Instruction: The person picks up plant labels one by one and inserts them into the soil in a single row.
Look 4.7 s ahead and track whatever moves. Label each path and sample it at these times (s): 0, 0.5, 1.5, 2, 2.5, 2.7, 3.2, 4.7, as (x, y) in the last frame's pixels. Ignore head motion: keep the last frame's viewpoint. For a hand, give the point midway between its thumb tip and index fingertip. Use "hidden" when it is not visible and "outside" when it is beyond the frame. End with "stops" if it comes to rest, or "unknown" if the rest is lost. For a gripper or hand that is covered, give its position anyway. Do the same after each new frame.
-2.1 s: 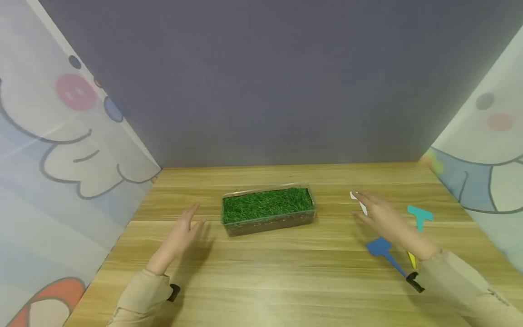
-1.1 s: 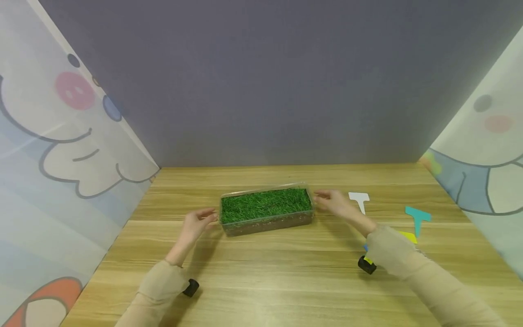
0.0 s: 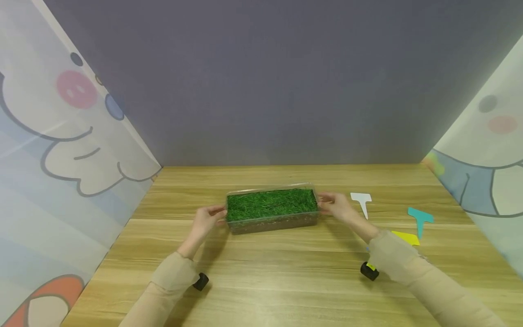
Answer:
right hand: (320, 201) (328, 203) (328, 203) (328, 202) (329, 202) (329, 201) (328, 202) (336, 183)

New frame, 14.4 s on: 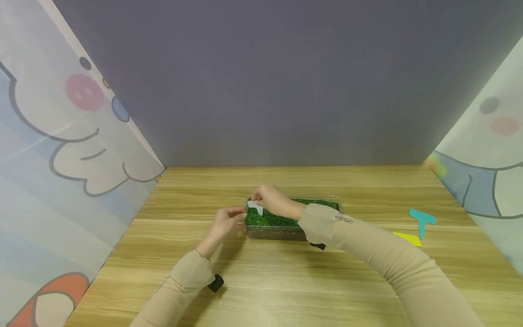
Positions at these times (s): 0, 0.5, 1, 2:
right hand: (252, 206) (253, 205) (255, 203) (295, 198)

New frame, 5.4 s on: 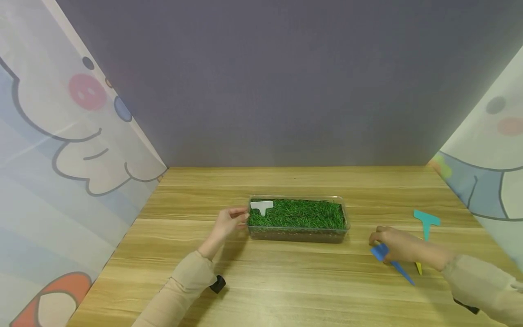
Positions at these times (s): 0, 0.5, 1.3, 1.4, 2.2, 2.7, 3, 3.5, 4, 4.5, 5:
blue plant label: (385, 253) (385, 253) (385, 252) (385, 252) (389, 253) (391, 249) (391, 244) (385, 236) (376, 224) (366, 213) (347, 203)
right hand: (382, 262) (383, 261) (384, 259) (384, 258) (385, 253) (388, 250) (389, 243) (384, 233) (377, 222) (366, 211) (350, 199)

